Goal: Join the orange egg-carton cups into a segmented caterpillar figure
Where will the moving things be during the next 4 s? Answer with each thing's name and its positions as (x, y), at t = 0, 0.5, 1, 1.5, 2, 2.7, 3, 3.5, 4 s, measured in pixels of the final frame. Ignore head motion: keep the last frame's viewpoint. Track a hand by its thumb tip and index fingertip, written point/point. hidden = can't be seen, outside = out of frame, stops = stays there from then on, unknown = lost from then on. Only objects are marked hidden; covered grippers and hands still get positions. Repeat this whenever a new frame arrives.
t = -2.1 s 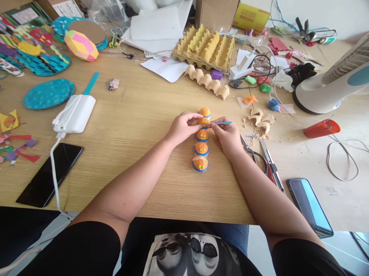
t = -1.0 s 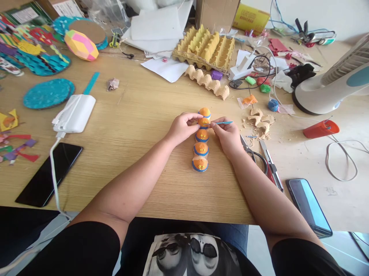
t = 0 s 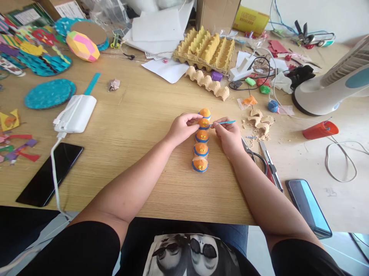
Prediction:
thin blue sculpting tool: (224, 123) (222, 124) (228, 122) (231, 124) (236, 129) hidden hidden hidden (229, 166)
left hand: (199, 126)/(203, 118) (198, 125)/(203, 119) (199, 124)/(202, 117) (198, 123)/(202, 117) (197, 121)/(200, 116) (188, 121)/(189, 113) (189, 130)/(192, 124) (193, 135)/(198, 131) (198, 141)/(205, 137)
right hand: (212, 121)/(216, 125) (209, 123)/(213, 126) (217, 117)/(220, 122) (220, 120)/(218, 120) (229, 120)/(223, 118) (221, 145)/(216, 141) (220, 148)/(216, 149) (216, 153)/(216, 149) (213, 156)/(215, 148)

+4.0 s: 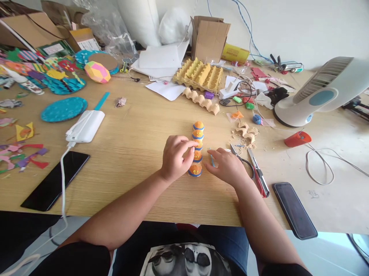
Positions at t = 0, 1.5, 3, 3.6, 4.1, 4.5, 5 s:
small clear bag of yellow clay: hidden hidden (226, 160) (211, 154) stops
left hand: (192, 147)/(198, 144) (205, 160)/(204, 161) (196, 151)/(199, 146) (199, 154)/(203, 150) (204, 160)/(203, 153) (198, 154)/(201, 151) (197, 152)/(202, 153)
right hand: (206, 162)/(208, 155) (237, 148)/(209, 139) (220, 156)/(232, 162) (210, 157)/(214, 152) (207, 158)/(212, 153) stops

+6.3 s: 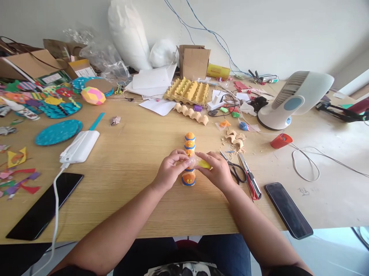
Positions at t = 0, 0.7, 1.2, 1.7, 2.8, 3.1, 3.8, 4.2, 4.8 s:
small clear bag of yellow clay: (202, 163) (201, 163) (201, 167) (202, 155) (203, 154) (207, 155) (207, 158) (207, 161) (207, 165)
left hand: (190, 160)/(191, 163) (194, 164)/(193, 157) (195, 169)/(198, 164) (195, 168)/(198, 165) (192, 167)/(198, 167) (194, 167)/(200, 164) (193, 164)/(197, 158) (196, 167)/(199, 163) (195, 168)/(198, 166)
right hand: (194, 166)/(194, 154) (197, 165)/(193, 154) (193, 171)/(203, 174) (196, 167)/(198, 173) (201, 164)/(203, 173) (195, 169)/(198, 176) (202, 161)/(202, 156) (199, 162)/(203, 161) (196, 170)/(198, 163)

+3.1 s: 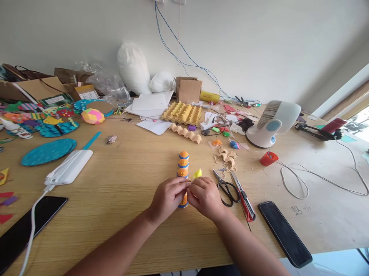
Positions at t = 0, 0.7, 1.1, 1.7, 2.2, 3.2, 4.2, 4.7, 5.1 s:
small clear bag of yellow clay: (197, 175) (194, 178) (195, 181) (195, 184) (195, 184) (201, 177) (196, 195) (192, 200) (203, 173)
left hand: (186, 186)/(193, 183) (186, 183)/(189, 177) (188, 186)/(191, 182) (187, 188)/(190, 185) (187, 188)/(190, 188) (177, 177)/(178, 174) (193, 198)/(183, 199) (189, 190)/(182, 198) (185, 183)/(186, 183)
right hand: (187, 188)/(191, 196) (193, 181)/(194, 175) (191, 182)/(195, 180) (188, 189)/(190, 182) (189, 188)/(191, 184) (195, 177)/(197, 177) (197, 192)/(191, 193) (188, 191)/(190, 195) (203, 171)/(202, 172)

